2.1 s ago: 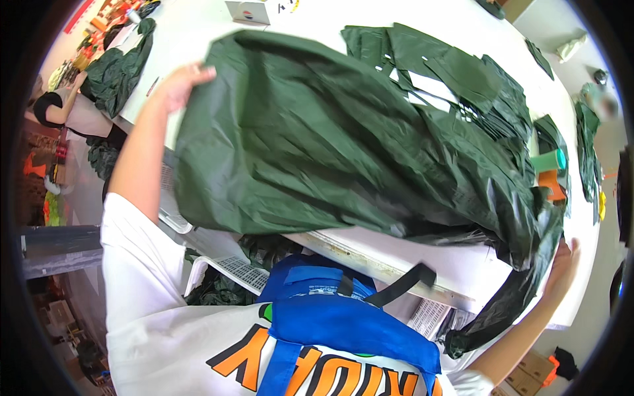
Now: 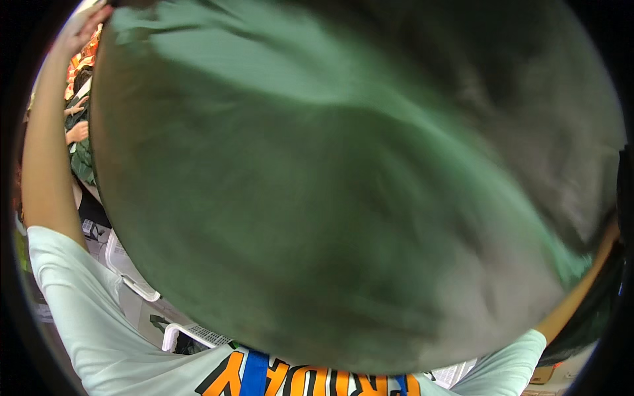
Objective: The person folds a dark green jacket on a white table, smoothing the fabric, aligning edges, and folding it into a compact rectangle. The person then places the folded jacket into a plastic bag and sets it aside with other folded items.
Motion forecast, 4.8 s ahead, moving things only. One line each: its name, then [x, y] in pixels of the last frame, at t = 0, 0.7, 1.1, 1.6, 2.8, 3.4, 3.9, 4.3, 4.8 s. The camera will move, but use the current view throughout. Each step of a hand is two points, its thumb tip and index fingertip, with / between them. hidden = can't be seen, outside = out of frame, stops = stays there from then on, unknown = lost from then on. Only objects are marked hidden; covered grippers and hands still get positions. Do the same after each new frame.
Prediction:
dark green jacket: [337, 188] [311, 197] [298, 198] [290, 207] [373, 224] [363, 233] [383, 238] [357, 244] [364, 248]
left hand: outside [185, 221]/[186, 222] [169, 178]/[172, 179] [128, 190]/[128, 186] [293, 241]/[295, 224] [279, 249]/[287, 222] [274, 253]/[281, 224] [278, 249]/[284, 221] [386, 318]/[392, 313]
right hand: [610, 149]/[607, 149] [469, 287]/[475, 293] [507, 251]/[497, 247] [485, 285]/[479, 290] [468, 297]/[468, 279] [471, 282]/[468, 282] [471, 240]/[477, 242] [450, 305]/[454, 296] [401, 360]/[410, 349]

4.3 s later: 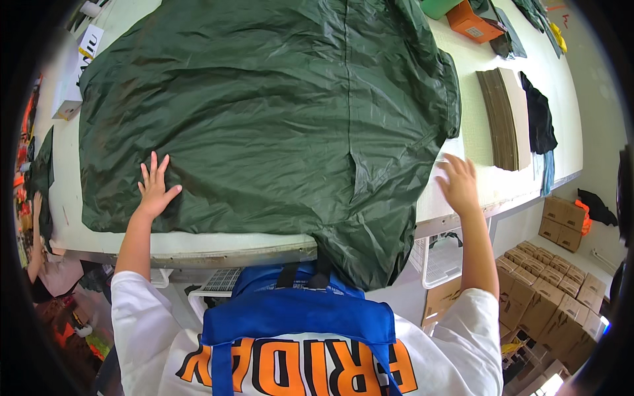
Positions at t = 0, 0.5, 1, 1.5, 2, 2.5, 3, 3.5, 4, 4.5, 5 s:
dark green jacket: [272, 124] [261, 134] [243, 136] [231, 139] [249, 131] [202, 138] [182, 134] [168, 147] [183, 139] [182, 145] [179, 152]
left hand: [176, 189]/[165, 156] [325, 229]/[337, 216] [323, 217]/[335, 205] [313, 235]/[316, 207] [282, 231]/[285, 243] [155, 167]/[138, 157] [134, 198]/[123, 202] [115, 220]/[126, 210] [152, 187]/[151, 181] [131, 213]/[145, 208] [130, 222]/[112, 222]
right hand: [439, 178]/[443, 162] [383, 270]/[395, 249] [368, 266]/[358, 245] [242, 270]/[210, 237] [423, 120]/[428, 123] [268, 217]/[259, 186] [280, 200]/[276, 171] [283, 198]/[281, 170] unknown

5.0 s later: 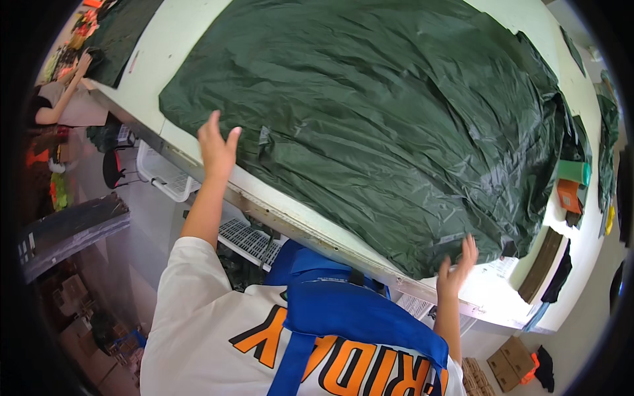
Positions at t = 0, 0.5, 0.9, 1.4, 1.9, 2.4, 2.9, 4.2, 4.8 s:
dark green jacket: [376, 129] [384, 129] [397, 104] [428, 130] [425, 138] [427, 143] [406, 126] [360, 110] [420, 147]
left hand: [235, 131]/[213, 113] [195, 144]/[187, 138] [290, 25]/[281, 18] [360, 116]/[368, 92] [420, 219]/[435, 221] [381, 189]/[385, 187] [382, 175]/[392, 150] [325, 136]/[345, 113] [504, 184]/[518, 163]
right hand: [446, 255]/[464, 237] [451, 282]/[443, 270] [517, 183]/[524, 177] [519, 243]/[516, 247] [515, 230]/[514, 235] [509, 225]/[508, 234] [455, 178]/[463, 158] [424, 211]/[436, 185] [563, 135]/[562, 116]

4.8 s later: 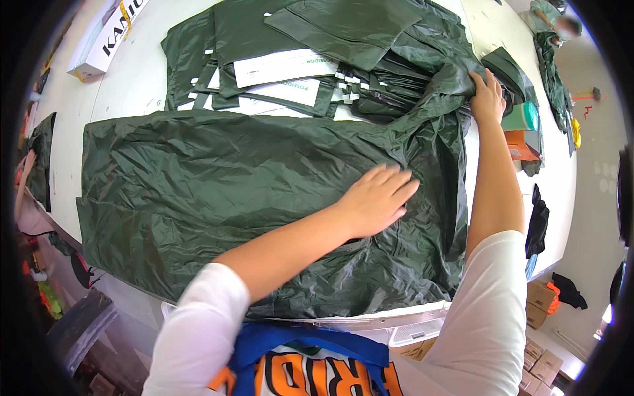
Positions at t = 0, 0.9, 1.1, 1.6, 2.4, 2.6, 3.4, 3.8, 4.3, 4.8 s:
dark green jacket: [282, 203] [280, 220] [290, 225] [308, 223] [224, 218] [217, 222] [194, 266] [225, 228] [220, 218] [216, 212]
left hand: [396, 213]/[409, 181] [227, 264]/[237, 236] [187, 210]/[193, 196] [377, 123]/[364, 123] [127, 164]/[132, 156] [123, 162]/[127, 154] [186, 211]/[204, 198] [165, 184]/[161, 176] [165, 169]/[142, 155] [161, 134]/[156, 135]
right hand: [486, 96]/[478, 72] [444, 219]/[453, 198] [454, 225]/[455, 209] [437, 232]/[433, 227] [362, 178]/[367, 150] [362, 177]/[369, 154] [258, 230]/[250, 215] [342, 156]/[359, 129] [357, 153]/[375, 126] [359, 152]/[377, 127]

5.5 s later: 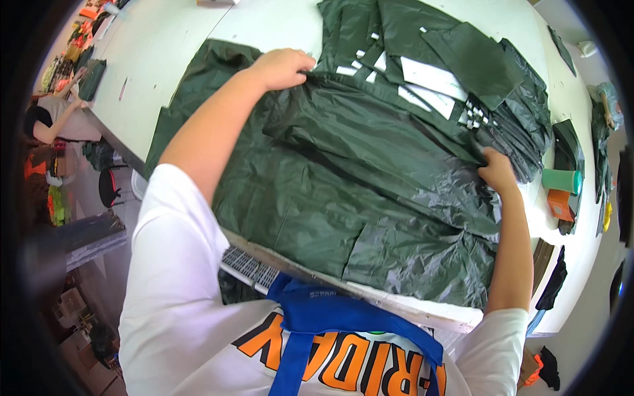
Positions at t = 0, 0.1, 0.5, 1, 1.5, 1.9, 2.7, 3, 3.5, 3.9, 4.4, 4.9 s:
dark green jacket: [337, 183] [315, 203] [331, 222] [374, 239] [369, 236] [369, 237] [296, 209] [296, 208] [371, 267] [448, 240] [438, 242] [447, 258]
left hand: [295, 80]/[293, 72] [240, 123]/[237, 113] [278, 254]/[276, 218] [294, 232]/[302, 206] [380, 222]/[380, 193] [376, 184]/[380, 178] [200, 193]/[174, 194] [184, 188]/[185, 186] [289, 366]/[361, 328] [450, 298]/[471, 285] [366, 262]/[387, 234] [327, 251]/[348, 220]
right hand: [484, 167]/[486, 156] [497, 211]/[499, 196] [428, 294]/[426, 289] [507, 253]/[504, 240] [489, 247]/[496, 234] [467, 220]/[471, 227] [334, 249]/[359, 219] [334, 243]/[364, 219] [307, 253]/[329, 227] [294, 255]/[304, 232] [310, 273]/[312, 268] [484, 307]/[481, 309]

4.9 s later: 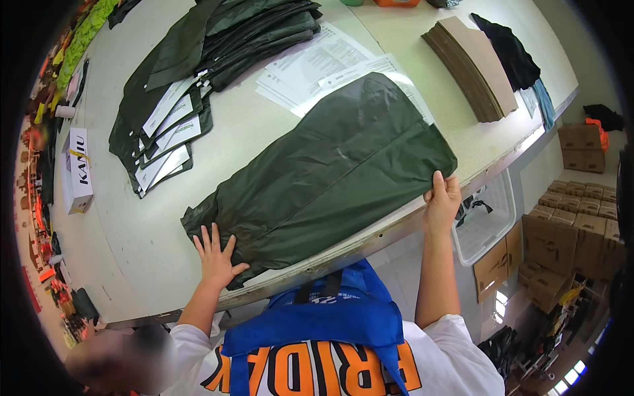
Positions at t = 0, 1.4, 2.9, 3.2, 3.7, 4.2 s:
dark green jacket: [327, 178] [353, 171] [357, 139] [357, 137] [359, 141] [368, 166]
metal thread snips: hidden hidden [456, 173] [477, 179] [463, 186] [458, 148]
left hand: [247, 266]/[233, 235] [375, 87]/[372, 63] [433, 164]/[434, 162] [431, 170]/[436, 171] [432, 179]/[439, 177] [414, 125]/[415, 101]
right hand: [437, 170]/[436, 176] [442, 166]/[438, 162] [447, 179]/[467, 160] [469, 185]/[478, 167] [469, 196]/[463, 181] [455, 159]/[473, 152]

